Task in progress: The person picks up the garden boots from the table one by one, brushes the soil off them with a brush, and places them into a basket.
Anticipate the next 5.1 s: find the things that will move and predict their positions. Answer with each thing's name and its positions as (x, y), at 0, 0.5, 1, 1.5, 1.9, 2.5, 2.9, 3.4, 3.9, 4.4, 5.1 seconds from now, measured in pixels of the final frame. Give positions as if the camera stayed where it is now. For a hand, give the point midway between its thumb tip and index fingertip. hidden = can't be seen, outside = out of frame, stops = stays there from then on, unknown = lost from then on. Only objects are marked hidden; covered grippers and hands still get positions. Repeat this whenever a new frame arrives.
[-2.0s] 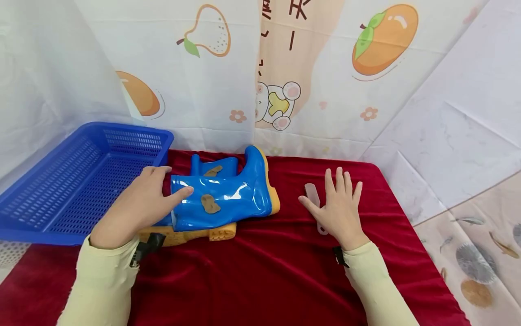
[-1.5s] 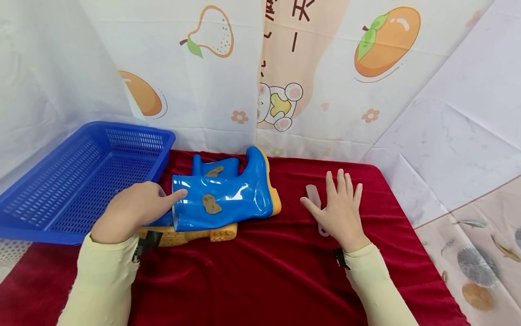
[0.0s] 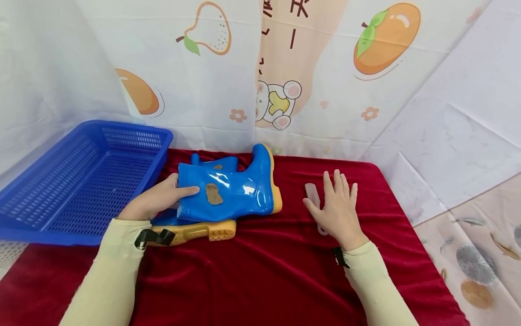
blue rubber boot with yellow sole: (232, 190) (233, 188) (242, 182) (259, 171) (251, 175) (246, 172) (253, 180) (256, 180) (250, 179) (255, 184) (238, 178)
brown clump of soil: (213, 194) (215, 191) (229, 178) (253, 167) (242, 170) (246, 166) (256, 172) (260, 173) (249, 168) (255, 175) (235, 163)
left hand: (188, 183) (195, 174) (201, 165) (240, 179) (236, 179) (223, 168) (235, 181) (237, 176) (227, 170) (234, 176) (208, 167)
right hand: (315, 187) (315, 189) (313, 191) (312, 192) (313, 192) (311, 194) (310, 195) (312, 197) (312, 203) (319, 221) (319, 217)

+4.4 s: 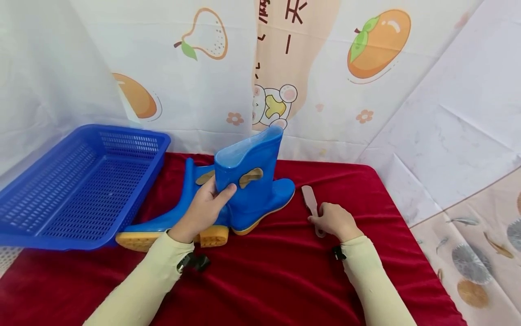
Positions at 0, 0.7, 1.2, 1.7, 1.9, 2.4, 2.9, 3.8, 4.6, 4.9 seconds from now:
blue rubber boot with yellow sole: (252, 185) (235, 179) (234, 174) (243, 180) (243, 180) (246, 180) (245, 179) stops
pink cleaning brush: (312, 206) (311, 200) (310, 178) (296, 161) (280, 172) (261, 182) (264, 179) (259, 178) stops
brown clump of soil: (252, 177) (232, 164) (233, 163) (247, 174) (247, 174) (253, 171) (248, 170) (246, 165) stops
left hand: (231, 178) (205, 169) (212, 166) (228, 176) (227, 173) (230, 175) (230, 174) (223, 171) stops
right hand: (316, 223) (316, 218) (312, 197) (296, 179) (288, 184) (278, 190) (278, 189) (272, 188) stops

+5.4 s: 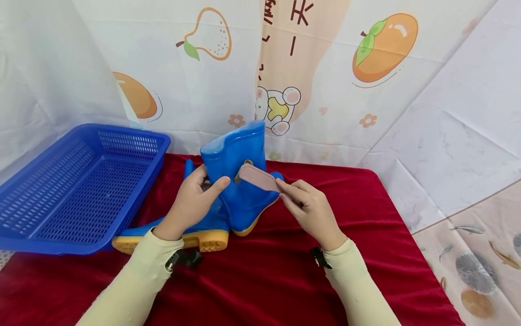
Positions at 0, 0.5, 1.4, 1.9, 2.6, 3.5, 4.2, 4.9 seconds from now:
pink cleaning brush: (264, 181) (260, 182) (264, 183) (266, 183) (268, 183) (268, 183) (274, 184) (288, 185)
brown clump of soil: (243, 169) (251, 170) (250, 168) (251, 168) (253, 168) (256, 168) (258, 167) (267, 174)
left hand: (222, 171) (228, 175) (223, 172) (217, 169) (215, 168) (224, 171) (212, 167) (212, 166)
right hand: (278, 191) (275, 193) (276, 192) (278, 192) (279, 191) (279, 192) (286, 192) (299, 192)

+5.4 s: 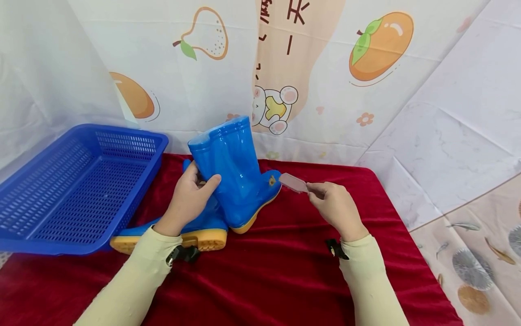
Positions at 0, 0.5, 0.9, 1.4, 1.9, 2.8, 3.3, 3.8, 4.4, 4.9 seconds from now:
blue rubber boot with yellow sole: (234, 177) (236, 178) (243, 181) (239, 180) (246, 182) (245, 180) (255, 184) (255, 181) (248, 168) (241, 177)
pink cleaning brush: (299, 186) (293, 165) (264, 184) (269, 184) (266, 181) (279, 176) (292, 168) (300, 163) (310, 159) (308, 159)
brown clump of soil: (272, 181) (290, 212) stops
left hand: (211, 166) (214, 167) (227, 175) (221, 171) (231, 180) (228, 176) (242, 192) (243, 178) (230, 143) (218, 158)
right hand: (307, 191) (302, 176) (279, 190) (281, 191) (280, 191) (291, 192) (299, 187) (305, 183) (315, 179) (311, 179)

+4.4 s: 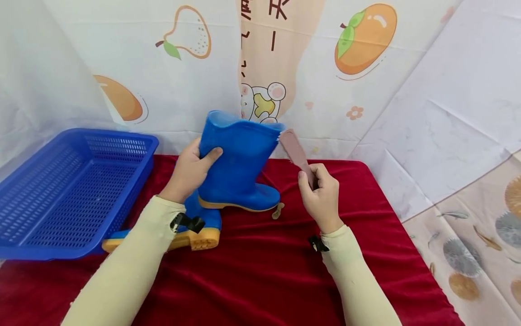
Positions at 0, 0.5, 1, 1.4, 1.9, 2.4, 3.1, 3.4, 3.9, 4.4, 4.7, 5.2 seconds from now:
blue rubber boot with yellow sole: (236, 167) (230, 176) (231, 169) (231, 166) (226, 172) (225, 178) (223, 178) (219, 180) (232, 179) (236, 159) (232, 167) (237, 171)
pink cleaning brush: (297, 155) (295, 155) (285, 165) (277, 172) (271, 175) (267, 178) (260, 175) (272, 165) (281, 160) (282, 159) (270, 168) (267, 169)
left hand: (217, 142) (205, 158) (207, 145) (209, 133) (200, 145) (227, 178) (226, 173) (218, 176) (223, 158) (229, 129) (220, 138) (224, 165)
right hand: (303, 174) (299, 175) (287, 178) (280, 183) (274, 186) (270, 188) (272, 188) (282, 180) (289, 176) (290, 175) (282, 181) (279, 183)

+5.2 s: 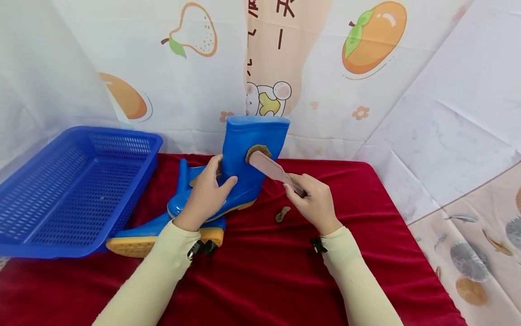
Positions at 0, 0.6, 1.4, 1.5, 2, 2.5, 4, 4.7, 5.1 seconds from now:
blue rubber boot with yellow sole: (243, 170) (236, 167) (236, 164) (236, 165) (236, 166) (236, 167) (236, 168) (234, 165) (236, 168)
pink cleaning brush: (273, 168) (269, 169) (262, 159) (261, 163) (261, 160) (262, 162) (259, 166) (263, 165) (258, 166)
left hand: (230, 164) (219, 158) (219, 159) (219, 159) (221, 159) (220, 158) (220, 160) (217, 157) (220, 160)
right hand: (285, 183) (282, 179) (277, 172) (275, 173) (274, 173) (275, 174) (273, 177) (276, 175) (271, 177)

